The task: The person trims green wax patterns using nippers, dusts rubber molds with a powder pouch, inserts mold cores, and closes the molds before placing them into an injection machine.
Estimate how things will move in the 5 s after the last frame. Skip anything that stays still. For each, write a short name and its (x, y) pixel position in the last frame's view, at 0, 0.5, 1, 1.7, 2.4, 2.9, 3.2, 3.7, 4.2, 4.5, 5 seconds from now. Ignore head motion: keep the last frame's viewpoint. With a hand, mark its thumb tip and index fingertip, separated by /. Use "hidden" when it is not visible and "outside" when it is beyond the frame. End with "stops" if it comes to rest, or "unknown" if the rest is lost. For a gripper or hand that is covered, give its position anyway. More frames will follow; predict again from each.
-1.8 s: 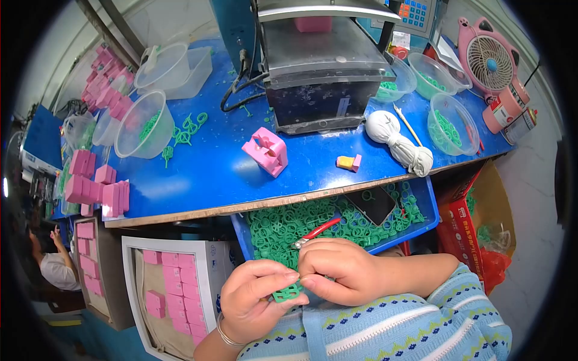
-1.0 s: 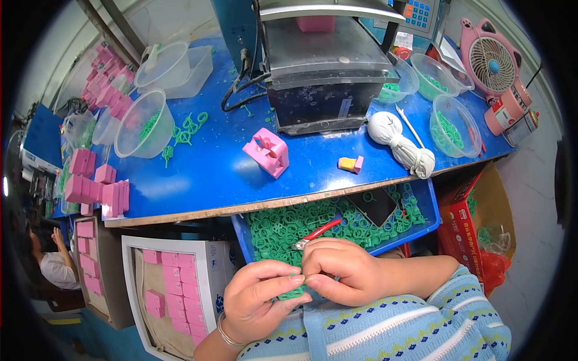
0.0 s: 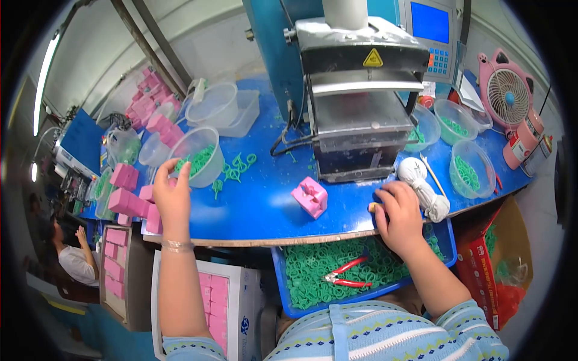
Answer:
small yellow and pink mold core: hidden (282, 240) (298, 253) (312, 259) (315, 264) (324, 261) (322, 263) (324, 266) (325, 267) (324, 267) (329, 272)
small yellow and pink mold core: (373, 208) (373, 208) (373, 208) (373, 208) (407, 170) (374, 222) (346, 258) (335, 274) (333, 280) (330, 279) (332, 286)
white cloth powder pouch: (422, 187) (424, 186) (414, 189) (409, 186) (420, 197) stops
left hand: (187, 170)/(179, 164) (274, 241)/(274, 219) (297, 257)/(293, 240) (305, 260)/(308, 244) (305, 264)/(310, 250) (311, 263)/(318, 252) (310, 267)/(315, 253) (317, 272)/(319, 252) (322, 274)/(324, 255) (324, 272)/(321, 253) (327, 278)/(331, 255)
right hand: (379, 206)/(384, 193) (392, 208)/(397, 189) (420, 219)/(424, 201) (411, 212)/(412, 199) (415, 179)/(418, 176) (355, 273)/(351, 262) (354, 267)/(352, 254) (344, 294)/(336, 283) (338, 296)/(336, 288) (335, 292)/(341, 281) (332, 294)/(335, 258)

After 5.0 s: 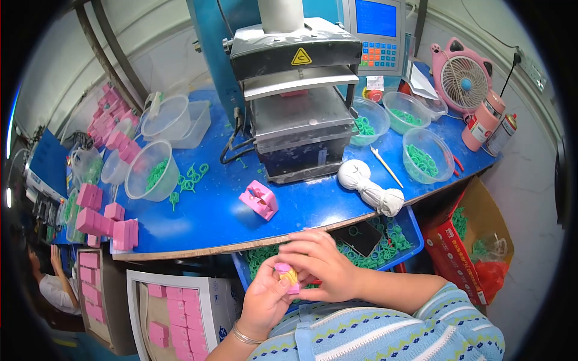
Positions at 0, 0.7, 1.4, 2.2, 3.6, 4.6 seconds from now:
small yellow and pink mold core: (284, 271) (293, 286) (282, 276) (278, 274) (289, 278) (328, 196)
small yellow and pink mold core: (292, 284) (296, 297) (294, 287) (291, 279) (294, 288) (325, 207)
pink rubber mold: (259, 199) (259, 199) (259, 199) (259, 199) (259, 199) (290, 230)
left hand: (283, 277)/(286, 255) (275, 284)/(307, 277) (277, 283)/(292, 267) (273, 280)/(277, 263) (283, 282)/(295, 268) (275, 243)/(260, 217)
right hand: (292, 293)/(287, 256) (298, 303)/(280, 272) (297, 293)/(288, 274) (297, 288)/(292, 277) (299, 292)/(286, 265) (321, 220)/(325, 186)

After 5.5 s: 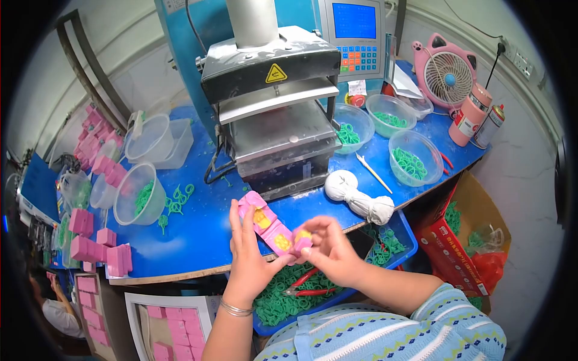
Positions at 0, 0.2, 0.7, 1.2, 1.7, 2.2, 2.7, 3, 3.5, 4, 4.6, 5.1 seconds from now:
small yellow and pink mold core: (304, 235) (314, 212) (310, 208) (310, 208) (305, 214) (300, 220) (292, 228) (286, 221) hidden hidden hidden hidden
small yellow and pink mold core: (303, 243) (311, 223) (313, 220) (313, 220) (314, 221) (315, 222) (293, 244) (285, 237) hidden hidden hidden hidden
pink rubber mold: (269, 226) (271, 227) (269, 227) (257, 215) (269, 230) (267, 228) (265, 228) (266, 242) (272, 237) (282, 233) (289, 271) (290, 277)
white cloth powder pouch: (359, 197) (359, 197) (359, 197) (288, 242) (311, 222) (362, 194) stops
left hand: (292, 257)/(251, 205) (292, 258)/(250, 205) (291, 258)/(249, 205) (291, 259)/(249, 205) (291, 261)/(251, 208) (287, 250)/(249, 211) (274, 236)/(259, 210) (277, 250)/(262, 222) (282, 248)/(263, 219) (310, 268)/(280, 224) (306, 290)/(281, 258) (302, 291)/(283, 261)
right hand: (304, 249)/(308, 223) (317, 227)/(317, 200) (331, 222)/(316, 187) (314, 256)/(301, 242) (325, 239)/(320, 222) (318, 228)/(305, 203) (296, 249)/(283, 210) (290, 244)/(281, 199) (289, 251)/(271, 210) (284, 255)/(279, 209) (301, 283)/(289, 252) (300, 290)/(290, 261)

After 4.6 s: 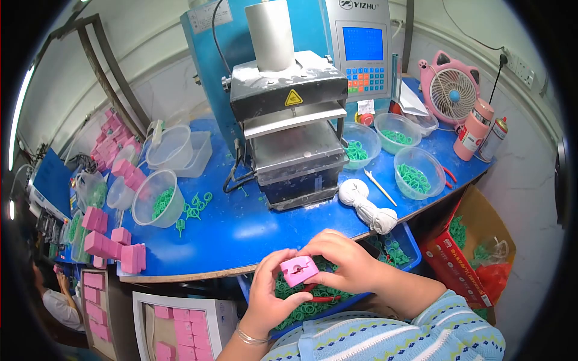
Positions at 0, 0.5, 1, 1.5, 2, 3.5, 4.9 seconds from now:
pink rubber mold: (299, 270) (299, 275) (296, 281) (298, 280) (305, 276) (281, 272) (295, 269)
pink rubber mold: hidden hidden hidden hidden hidden (304, 269) (233, 235)
clear plastic plate: (297, 151) (297, 151) (297, 151) (297, 151) (297, 151) (287, 250) (304, 269)
left hand: (313, 289)/(292, 259) (310, 291)/(293, 262) (303, 293)/(287, 266) (317, 303)/(288, 253) (303, 291)/(275, 267) (304, 293)/(275, 244) (308, 287)/(305, 273)
right hand: (309, 283)/(300, 254) (308, 288)/(300, 260) (304, 290)/(299, 259) (305, 255)/(283, 266) (300, 292)/(284, 260) (320, 292)/(292, 281) (328, 302)/(308, 294)

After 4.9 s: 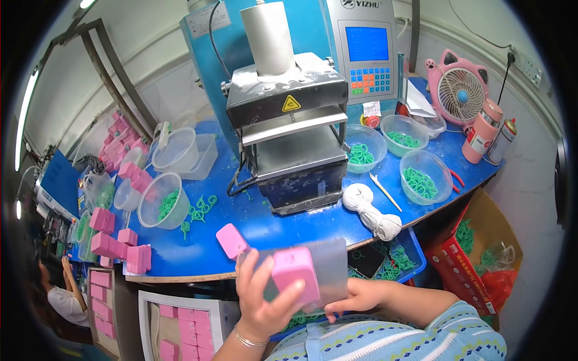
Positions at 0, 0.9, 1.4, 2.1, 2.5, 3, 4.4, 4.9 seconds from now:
pink rubber mold: (294, 274) (292, 145) (285, 134) hidden hidden hidden hidden hidden
pink rubber mold: (232, 241) (234, 241) (235, 238) (238, 237) (240, 240) (194, 314) hidden hidden
clear plastic plate: (305, 274) (305, 174) (295, 153) (300, 162) (298, 156) stops
pink rubber mold: hidden hidden hidden hidden hidden hidden (276, 264) (295, 245)
left hand: (307, 294)/(302, 281) (252, 242)/(223, 220) (252, 242)/(223, 220) (244, 242)/(208, 219) (249, 253)/(218, 220) (214, 315)/(185, 307) (288, 279)/(264, 247) (301, 260)/(283, 237)
right hand: (327, 308)/(308, 299) (347, 173)/(314, 171) (339, 155)/(323, 174) (336, 157)/(328, 186) (334, 151)/(329, 179) (299, 249)/(314, 247) (285, 286)/(276, 245) (302, 251)/(303, 228)

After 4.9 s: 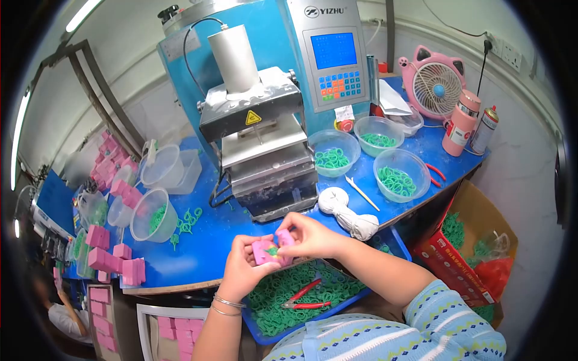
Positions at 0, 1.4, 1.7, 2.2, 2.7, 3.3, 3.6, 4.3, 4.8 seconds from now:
pink rubber mold: (272, 250) (238, 242) stops
green wax ring pattern: (273, 251) (297, 252) (287, 269) (281, 285) (286, 298) (281, 304) (279, 308) (256, 294) (268, 293)
small yellow and pink mold core: hidden (308, 261) (299, 270) (292, 278) (292, 290) (285, 295) (286, 295) (297, 234) (297, 234)
small yellow and pink mold core: hidden (286, 246) (276, 271) (273, 291) (280, 307) (273, 314) (271, 317) (251, 299) (259, 298)
left hand: (279, 263)/(261, 243) (251, 251)/(224, 236) (290, 282)/(268, 258) (295, 293)/(282, 273) (298, 298)/(288, 286) (295, 306)/(278, 292) (292, 310)/(276, 297) (239, 288)/(258, 286) (251, 289)/(256, 287)
right hand: (279, 255)/(279, 233) (305, 273)/(279, 244) (303, 263)/(271, 269) (289, 288)/(291, 271) (287, 283)/(289, 279) (283, 288)/(285, 284) (282, 288)/(287, 283) (282, 274)/(284, 249) (270, 307)/(262, 289)

